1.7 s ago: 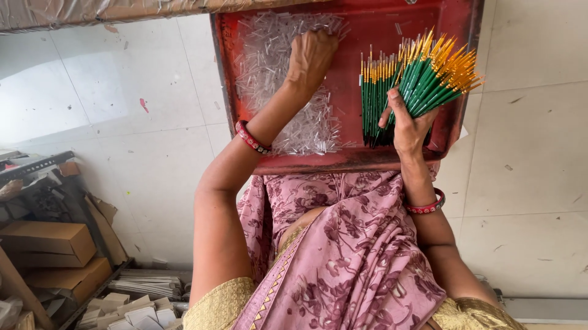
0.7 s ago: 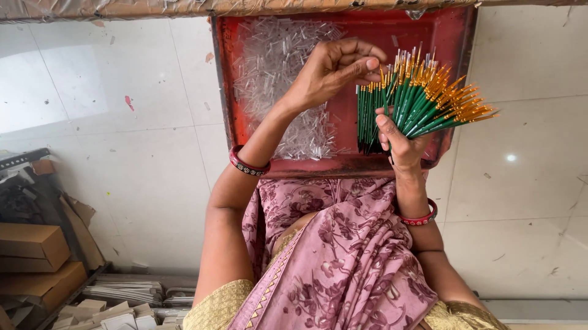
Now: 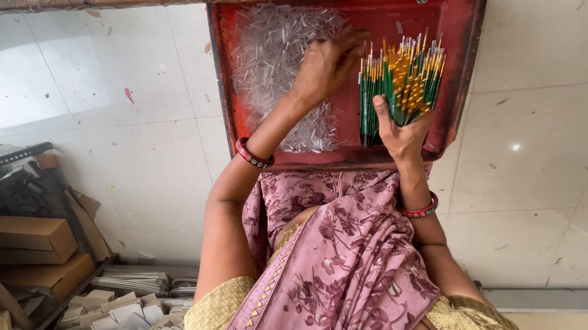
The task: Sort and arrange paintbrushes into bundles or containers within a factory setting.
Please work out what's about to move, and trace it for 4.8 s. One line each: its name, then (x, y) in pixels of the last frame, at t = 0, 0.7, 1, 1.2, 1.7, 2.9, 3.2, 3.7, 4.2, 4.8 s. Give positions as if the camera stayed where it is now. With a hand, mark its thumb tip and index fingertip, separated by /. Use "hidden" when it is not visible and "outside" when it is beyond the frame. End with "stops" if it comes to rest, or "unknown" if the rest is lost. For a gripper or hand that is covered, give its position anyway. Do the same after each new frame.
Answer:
bundle of green paintbrushes: (407, 94) (427, 98) (400, 95) (423, 86) (428, 93) (433, 92) (430, 89) (420, 72) (422, 78) (426, 82)
single green paintbrush: hidden (387, 92) (376, 81) (345, 98) (344, 107) stops
left hand: (360, 50)/(365, 36) (372, 45)/(387, 41) (368, 48)/(375, 35) (350, 63)/(352, 37) (371, 46)/(385, 36) (373, 33)/(386, 23) (371, 31)/(384, 22) (300, 18)/(309, 7) (313, 28)/(316, 29) (362, 50)/(378, 37)
right hand: (376, 101)/(384, 100) (383, 111)/(388, 103) (377, 103)/(379, 99) (388, 91)/(393, 91) (382, 105)/(390, 98) (387, 98)/(395, 93) (383, 97)/(393, 91) (402, 79)/(416, 75) (387, 86)/(393, 79) (381, 94)/(389, 87)

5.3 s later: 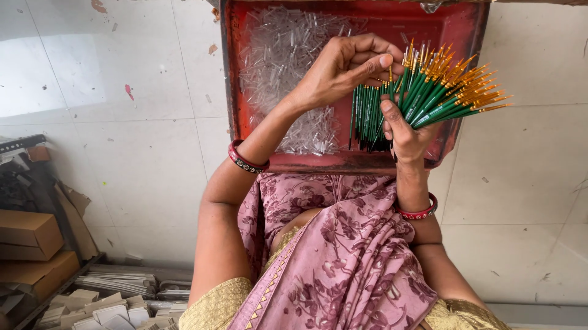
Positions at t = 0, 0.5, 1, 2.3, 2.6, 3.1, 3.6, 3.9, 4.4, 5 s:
bundle of green paintbrushes: (432, 96) (440, 84) (435, 97) (423, 99) (423, 87) (448, 81) (439, 93) (441, 99) (404, 102) (432, 110)
left hand: (384, 59)/(398, 51) (374, 61)/(372, 52) (381, 42)/(395, 34) (390, 54)/(384, 52) (343, 41)/(347, 38) (314, 52)/(319, 50) (375, 53)/(383, 43) (387, 28)/(404, 24) (381, 44)/(385, 32) (387, 40)/(406, 29)
right hand: (386, 102)/(398, 99) (403, 91)/(405, 85) (390, 107)/(397, 100) (383, 104)/(387, 97) (410, 91)/(415, 100) (417, 87)/(410, 91) (400, 98)/(402, 92) (390, 107)/(395, 103) (390, 104)/(389, 103) (394, 114)/(396, 110)

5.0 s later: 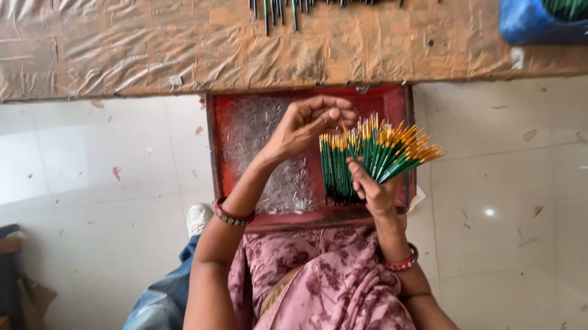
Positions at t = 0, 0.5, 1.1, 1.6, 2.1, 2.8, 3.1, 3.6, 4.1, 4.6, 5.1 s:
bundle of green paintbrushes: (386, 159) (378, 157) (385, 150) (389, 151) (374, 144) (324, 184) (355, 154) (380, 145) (389, 155) (362, 153) (386, 155)
single green paintbrush: hidden hidden hidden hidden hidden hidden hidden hidden (354, 149) (339, 142) (324, 171)
left hand: (334, 115)/(348, 105) (338, 118)/(342, 112) (337, 123)/(341, 117) (339, 120)/(346, 117) (300, 111)/(295, 108) (299, 113)/(300, 116) (307, 118)/(310, 119) (325, 127)/(328, 121) (332, 112)/(345, 105) (332, 115)/(334, 105) (335, 120)/(345, 113)
right hand: (356, 166)/(358, 163) (352, 161)/(354, 157) (359, 157)/(359, 149) (355, 161)/(359, 155) (364, 148)/(372, 146) (316, 199)/(314, 201) (335, 172)/(331, 176) (355, 155)/(352, 147) (356, 166)/(362, 159) (349, 160)/(350, 161) (354, 163)/(351, 158)

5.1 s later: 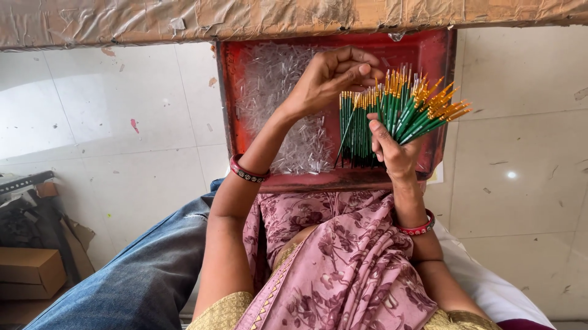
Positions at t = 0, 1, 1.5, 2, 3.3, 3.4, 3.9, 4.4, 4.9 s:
bundle of green paintbrushes: (416, 115) (412, 106) (418, 117) (410, 110) (420, 99) (423, 97) (418, 109) (398, 113) (408, 113)
left hand: (362, 69)/(374, 61) (361, 77)/(371, 64) (366, 63)/(380, 59) (361, 74)/(358, 59) (355, 80)/(354, 64) (358, 80)/(354, 71) (366, 59)/(379, 56) (368, 75)/(360, 74) (306, 72)/(315, 70)
right hand: (377, 122)/(375, 116) (384, 110)/(383, 102) (378, 124)/(381, 116) (380, 112)/(382, 101) (386, 102)/(388, 92) (391, 103)/(389, 95) (378, 117)/(382, 110) (374, 113)/(376, 106) (387, 118)/(380, 118)

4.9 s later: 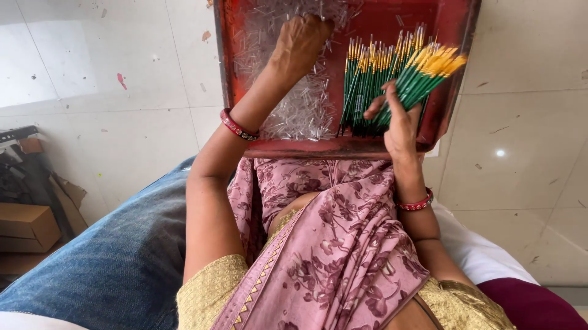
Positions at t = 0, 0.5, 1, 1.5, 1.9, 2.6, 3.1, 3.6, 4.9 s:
bundle of green paintbrushes: (415, 83) (380, 91) (421, 76) (425, 90) (392, 86) (425, 89) (405, 79) (423, 87) (422, 87)
single green paintbrush: hidden hidden hidden (385, 76) (372, 73) hidden hidden hidden hidden
single green paintbrush: hidden hidden hidden hidden hidden (388, 79) (370, 76) hidden hidden
clear plastic brush cap: hidden hidden hidden (382, 28) (370, 40) hidden hidden hidden hidden
left hand: (306, 35)/(316, 33) (324, 29)/(323, 33) (356, 40)/(357, 33) (373, 23)/(390, 17) (370, 38)/(373, 26) (376, 30)/(391, 26) (372, 37)/(374, 22) (377, 42)/(386, 36) (372, 35)/(387, 29)
right hand: (393, 89)/(385, 88) (359, 104)/(351, 109) (396, 82)/(395, 75) (384, 96)/(389, 90) (380, 87)/(385, 83) (384, 93)/(389, 85) (382, 81)/(389, 73) (385, 92)/(389, 84) (382, 93)/(384, 86)

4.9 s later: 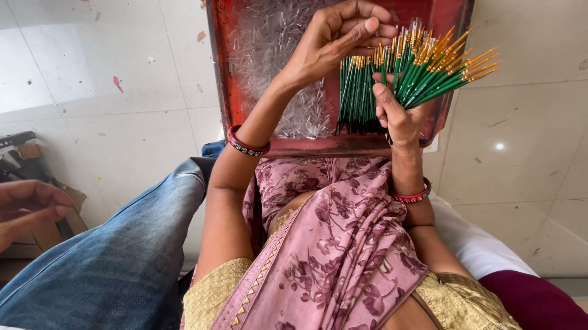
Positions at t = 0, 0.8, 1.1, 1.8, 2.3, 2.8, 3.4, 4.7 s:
bundle of green paintbrushes: (422, 78) (415, 57) (417, 60) (406, 67) (423, 75) (401, 74) (424, 75) (452, 30)
right hand: (380, 85)/(382, 78) (400, 58)/(409, 55) (400, 60)/(411, 44) (379, 72)/(376, 60) (386, 80)/(384, 79) (380, 72)/(381, 65) (385, 82)/(388, 76) (382, 70)/(384, 61)

